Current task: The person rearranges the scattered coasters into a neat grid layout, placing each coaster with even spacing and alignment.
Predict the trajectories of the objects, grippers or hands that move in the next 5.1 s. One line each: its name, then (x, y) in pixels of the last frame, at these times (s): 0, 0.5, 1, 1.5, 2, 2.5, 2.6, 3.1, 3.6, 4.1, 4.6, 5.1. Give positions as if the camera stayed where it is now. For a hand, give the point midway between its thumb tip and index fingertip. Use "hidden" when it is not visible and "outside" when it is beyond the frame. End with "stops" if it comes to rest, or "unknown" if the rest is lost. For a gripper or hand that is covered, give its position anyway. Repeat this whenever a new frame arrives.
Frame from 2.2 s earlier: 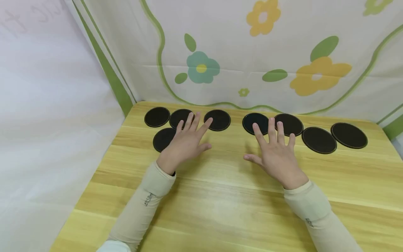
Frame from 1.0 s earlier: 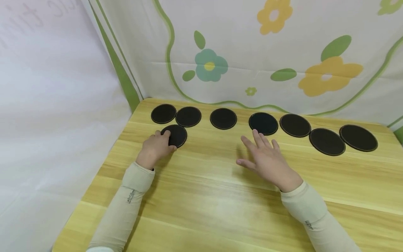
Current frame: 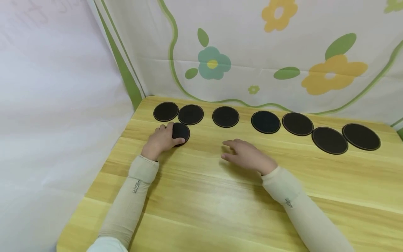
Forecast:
round black coaster: (177, 134) (176, 135) (177, 136) (189, 121) (203, 123) (213, 137) (212, 139) (216, 150) (221, 155) stops
left hand: (177, 131) (168, 136) (168, 135) (176, 116) (192, 117) (201, 130) (202, 133) (207, 144) (211, 148) stops
right hand: (222, 150) (193, 141) (191, 138) (201, 118) (216, 119) (224, 132) (224, 136) (227, 147) (231, 151) stops

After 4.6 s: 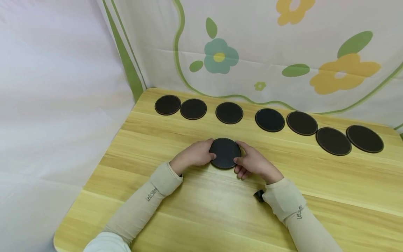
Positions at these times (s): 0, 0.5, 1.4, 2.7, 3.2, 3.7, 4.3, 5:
round black coaster: (229, 113) (229, 113) (229, 113) (231, 113) (232, 109) (236, 110) (250, 124) (255, 133)
left hand: (214, 147) (216, 147) (217, 147) (225, 110) (220, 107) (224, 105) (236, 117) (242, 127)
right hand: (235, 150) (235, 150) (236, 150) (239, 119) (245, 110) (249, 107) (263, 123) (269, 130)

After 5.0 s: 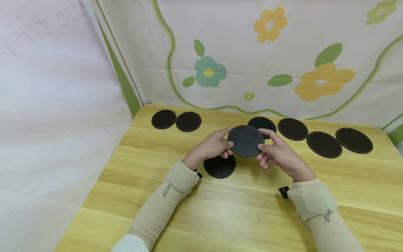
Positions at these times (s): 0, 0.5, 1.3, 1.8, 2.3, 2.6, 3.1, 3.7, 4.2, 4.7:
round black coaster: (246, 141) (248, 150) (249, 150) (254, 154) (256, 162) (256, 166) stops
round dark teal coaster: (262, 127) (262, 127) (262, 127) (262, 127) (262, 127) (262, 127) (262, 127) (262, 127) (262, 127) (261, 136)
left hand: (234, 136) (239, 145) (240, 145) (245, 153) (245, 161) (241, 160) (241, 159) (242, 160) (242, 161) (249, 151)
right hand: (259, 138) (261, 146) (262, 146) (265, 150) (266, 156) (265, 159) (263, 159) (266, 153) (273, 139) (272, 144)

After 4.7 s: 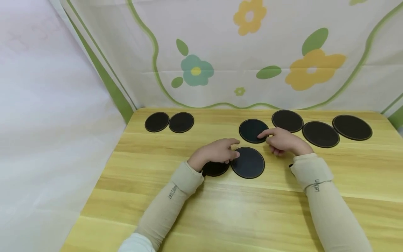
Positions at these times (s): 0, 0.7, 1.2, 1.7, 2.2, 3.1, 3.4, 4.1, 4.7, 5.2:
round dark teal coaster: (254, 131) (252, 131) (250, 132) (255, 127) (260, 122) (276, 134) (279, 141) (289, 154) (287, 162) (285, 164)
left hand: (241, 147) (253, 125) (248, 125) (248, 120) (251, 121) (263, 130) (267, 136) (278, 151) (274, 163) (274, 159)
right hand: (265, 138) (268, 133) (266, 134) (269, 126) (276, 120) (287, 128) (290, 135) (300, 150) (298, 155) (294, 157)

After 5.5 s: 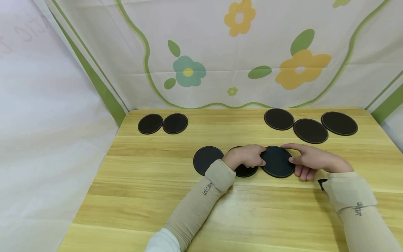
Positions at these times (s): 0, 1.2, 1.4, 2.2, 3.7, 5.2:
round black coaster: (310, 131) (317, 142) (316, 138) (303, 137) (305, 133) (313, 134)
left hand: (268, 156) (268, 156) (268, 156) (289, 143) (295, 130) (298, 128)
right hand: (287, 153) (322, 152) (321, 148) (313, 147) (324, 128) (329, 128)

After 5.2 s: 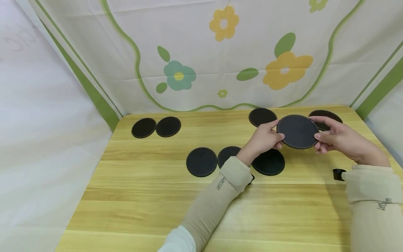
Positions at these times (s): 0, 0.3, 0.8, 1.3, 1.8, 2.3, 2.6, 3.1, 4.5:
round black coaster: (298, 132) (301, 134) (295, 131) (276, 126) (237, 130) (194, 139) (176, 149) (169, 155) (184, 160)
left hand: (285, 126) (287, 130) (282, 124) (263, 118) (224, 121) (182, 132) (165, 142) (157, 150) (175, 155)
right hand: (313, 126) (316, 129) (311, 125) (292, 122) (251, 127) (207, 136) (187, 143) (178, 157) (191, 141)

